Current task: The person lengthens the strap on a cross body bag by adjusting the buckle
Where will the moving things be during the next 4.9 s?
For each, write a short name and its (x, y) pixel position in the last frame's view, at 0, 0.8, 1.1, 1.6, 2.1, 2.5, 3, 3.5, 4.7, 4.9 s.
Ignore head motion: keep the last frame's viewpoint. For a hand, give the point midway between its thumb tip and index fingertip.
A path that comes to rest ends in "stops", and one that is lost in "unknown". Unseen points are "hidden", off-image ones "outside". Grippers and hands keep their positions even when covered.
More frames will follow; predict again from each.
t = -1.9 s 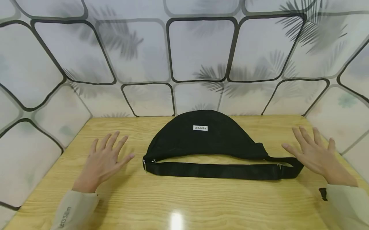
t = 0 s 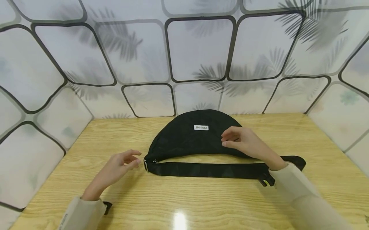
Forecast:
left hand: (142, 157) (143, 159) (142, 160) (144, 160) (145, 159) (146, 158) (148, 157) (152, 156) stops
right hand: (221, 141) (199, 148) (192, 150) (182, 155) (173, 161) (170, 163) (168, 165) (167, 167) (166, 159) (163, 158)

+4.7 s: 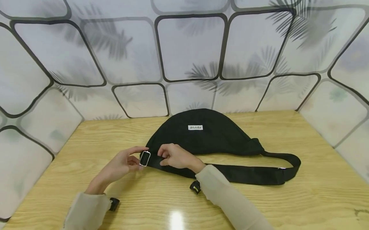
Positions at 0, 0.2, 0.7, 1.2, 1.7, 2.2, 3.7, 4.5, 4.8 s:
right hand: (159, 160) (156, 159) (152, 159) (149, 159) (148, 158) (148, 159) (154, 150) (157, 158) (154, 157)

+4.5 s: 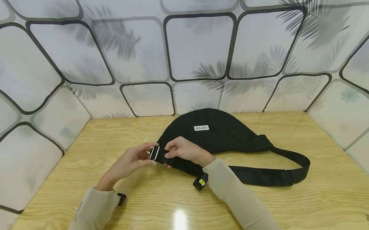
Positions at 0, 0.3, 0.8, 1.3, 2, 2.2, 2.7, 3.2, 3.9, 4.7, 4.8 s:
left hand: (156, 153) (159, 155) (158, 153) (161, 155) (160, 154) (160, 156) (159, 156) (161, 156) (162, 155) (161, 160) (162, 159)
right hand: (163, 157) (160, 156) (169, 156) (162, 154) (169, 156) (163, 154) (176, 158) (163, 151) (171, 152) (163, 149) (162, 150)

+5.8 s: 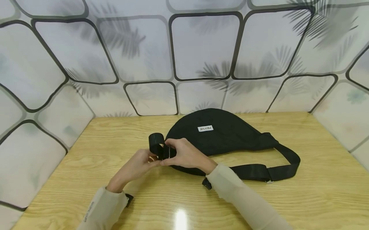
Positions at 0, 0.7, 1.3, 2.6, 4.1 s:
right hand: (161, 156) (166, 155) (175, 156) (191, 156) (209, 156)

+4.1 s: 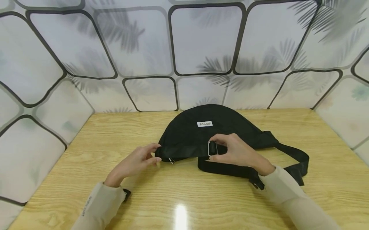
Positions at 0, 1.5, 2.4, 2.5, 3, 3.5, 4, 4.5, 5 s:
left hand: (162, 153) (203, 151) (210, 149) (211, 147) (211, 147) (210, 142) (211, 146) (215, 149) (211, 143)
right hand: (209, 153) (211, 150) (215, 150) (214, 150) (216, 148) (222, 150) (222, 151) (215, 150) (219, 153)

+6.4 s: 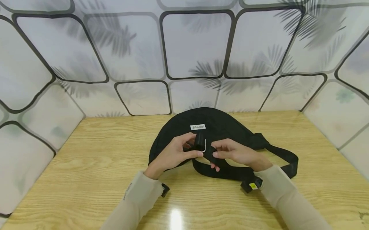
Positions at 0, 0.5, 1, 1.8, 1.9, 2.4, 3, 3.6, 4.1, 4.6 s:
right hand: (211, 158) (205, 154) (213, 158) (209, 155) (211, 155) (213, 151) (211, 151) (206, 146) (204, 146) (198, 150)

